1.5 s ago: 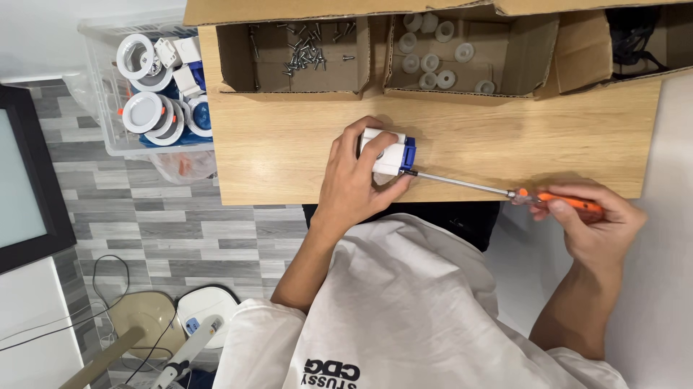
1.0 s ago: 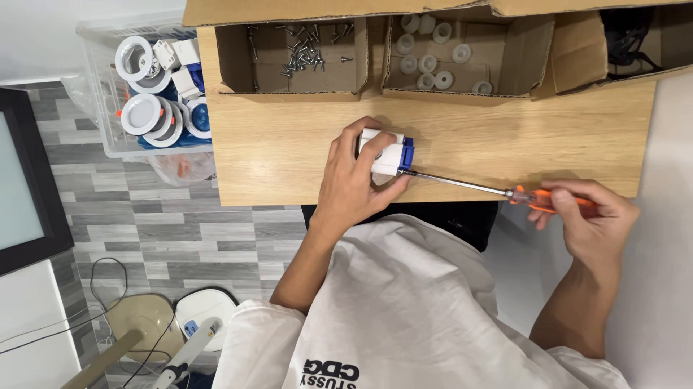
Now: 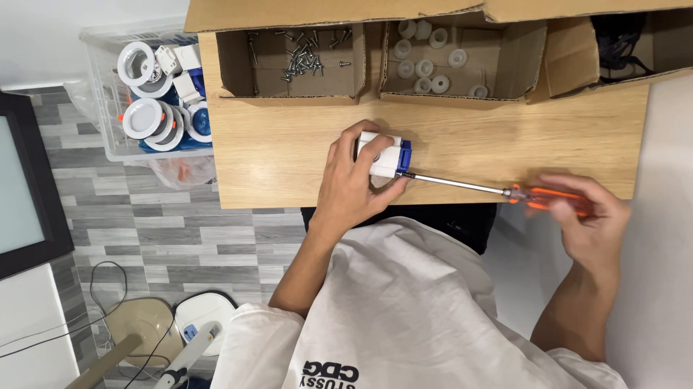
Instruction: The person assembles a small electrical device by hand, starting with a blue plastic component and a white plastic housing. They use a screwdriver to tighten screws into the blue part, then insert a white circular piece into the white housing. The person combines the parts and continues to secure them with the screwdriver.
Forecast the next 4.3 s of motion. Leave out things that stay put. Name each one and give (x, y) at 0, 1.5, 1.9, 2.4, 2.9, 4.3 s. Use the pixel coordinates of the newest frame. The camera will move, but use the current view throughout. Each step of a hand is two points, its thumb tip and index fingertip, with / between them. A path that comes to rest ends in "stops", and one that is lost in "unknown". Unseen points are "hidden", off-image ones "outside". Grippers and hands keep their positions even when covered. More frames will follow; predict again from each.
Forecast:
orange-handled screwdriver: (507, 192) (501, 201) (509, 198) (493, 196) (482, 188) (518, 186)
small silver screw: (401, 175) (403, 176) (402, 175) (381, 181) (336, 190) hidden
left hand: (405, 176)/(389, 141) (404, 177)/(390, 142) (412, 178)/(390, 139) (344, 194)/(376, 153) (347, 197)/(346, 183) (319, 77)/(307, 60)
right hand: (552, 199)/(544, 179) (543, 200)/(535, 198) (541, 221)/(560, 210) (538, 216)/(553, 208) (522, 208)/(540, 197) (560, 203)/(575, 188)

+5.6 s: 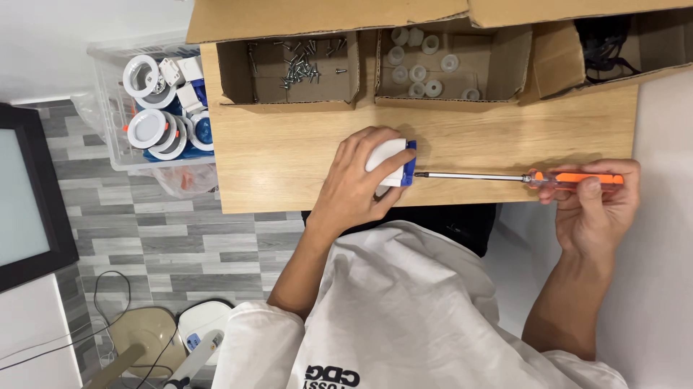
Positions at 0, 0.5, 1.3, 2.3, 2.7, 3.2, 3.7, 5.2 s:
orange-handled screwdriver: (523, 177) (516, 178) (510, 189) (507, 188) (509, 187) (513, 186) (510, 186) (507, 190)
left hand: (404, 179)/(411, 154) (414, 181)/(412, 152) (419, 181)/(417, 152) stops
right hand: (589, 178)/(591, 174) (579, 178)/(582, 173) (566, 179)/(556, 211) (549, 191)/(551, 179) (565, 183)/(549, 172) (562, 198)/(557, 174) (539, 202)/(554, 187) (554, 183)/(543, 177)

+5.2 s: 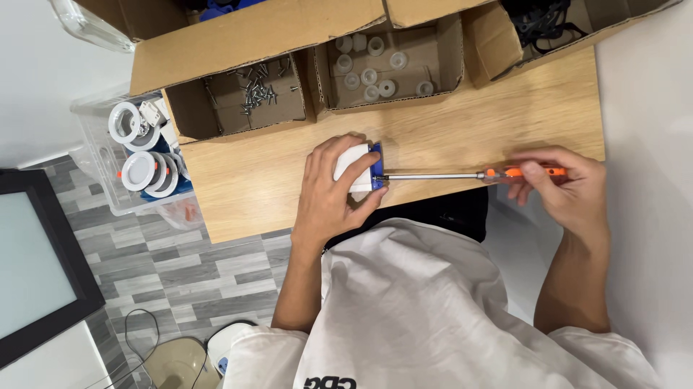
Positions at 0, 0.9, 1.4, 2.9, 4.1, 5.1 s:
orange-handled screwdriver: (480, 175) (482, 177) (481, 178) (481, 181) (488, 192) (508, 183)
left hand: (385, 183)/(377, 154) (374, 181)/(375, 156) (373, 180)/(375, 157) (373, 179)/(375, 157) (374, 206)/(379, 202) (386, 194)/(356, 137)
right hand: (523, 161)/(513, 156) (520, 188)/(531, 172) (517, 187)/(524, 166) (519, 199)/(519, 167) (534, 207)/(559, 203) (576, 166)/(568, 157)

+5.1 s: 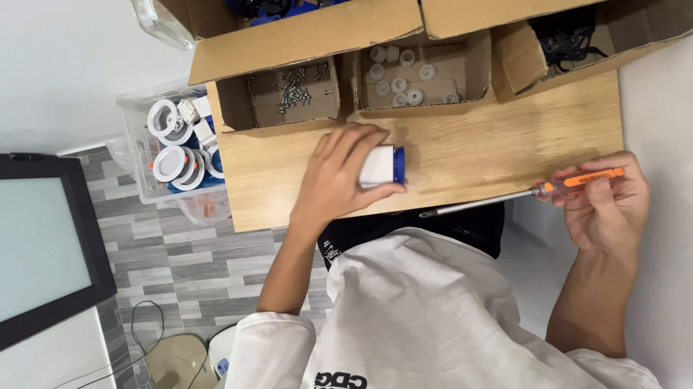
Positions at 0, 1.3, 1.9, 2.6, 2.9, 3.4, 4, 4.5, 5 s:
orange-handled screwdriver: (526, 193) (521, 188) (513, 190) stops
white plastic housing with blue cap: (380, 165) (387, 174) stops
left hand: (408, 191)/(385, 136) (407, 186)/(407, 173) (404, 185)/(412, 173) stops
right hand: (595, 179)/(587, 172) (586, 194)/(593, 180) (564, 181)/(557, 184) (557, 201)/(548, 181) (549, 193)/(550, 177) (561, 180)/(541, 176) (562, 176)/(541, 175) (546, 206)/(557, 181) (549, 196)/(555, 180)

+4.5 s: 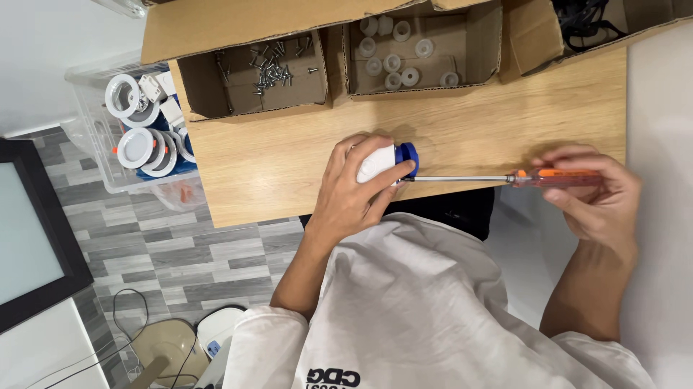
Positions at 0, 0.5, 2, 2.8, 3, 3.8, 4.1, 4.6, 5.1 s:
orange-handled screwdriver: (509, 178) (507, 179) (511, 177) (514, 181) (515, 178) (514, 179) (521, 179) (526, 184) (535, 167)
left hand: (393, 175)/(410, 165) (392, 176)/(411, 165) (396, 174)/(414, 163) (401, 176)/(414, 161) (399, 175)/(414, 161) (394, 176)/(412, 163) (403, 173)/(411, 165) (374, 173)/(374, 172) (278, 87)/(258, 90)
right hand: (546, 195)/(560, 169) (548, 184)/(555, 166) (550, 195)/(554, 164) (567, 168)/(554, 171) (560, 183)/(562, 171) (556, 184)/(562, 172) (557, 195)/(572, 184) (568, 199)/(584, 189) (583, 185)/(588, 177)

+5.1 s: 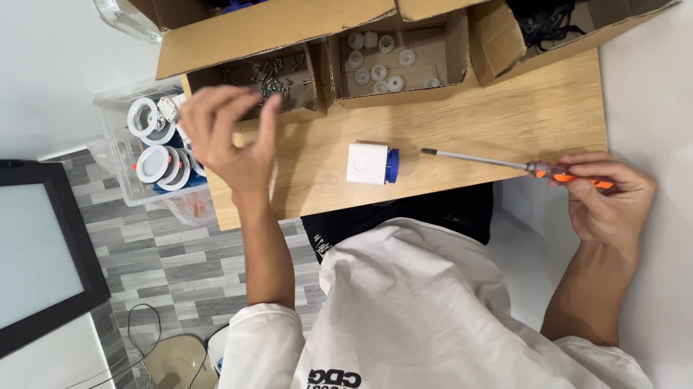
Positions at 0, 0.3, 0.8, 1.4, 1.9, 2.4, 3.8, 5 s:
orange-handled screwdriver: (523, 165) (530, 149) (525, 165) (505, 177) (499, 176) (499, 176) (490, 175) (491, 178)
left hand: (273, 94)/(257, 97) (390, 175)/(367, 136) (403, 189)/(379, 157) (398, 180)/(388, 161) (394, 177)/(392, 162) stops
right hand: (569, 180)/(574, 172) (577, 178)/(584, 157) (588, 179)/(589, 163) (561, 183)/(561, 168) (554, 182)/(553, 166) (554, 178)/(550, 164) (536, 181)/(528, 159) (521, 191)/(537, 170)

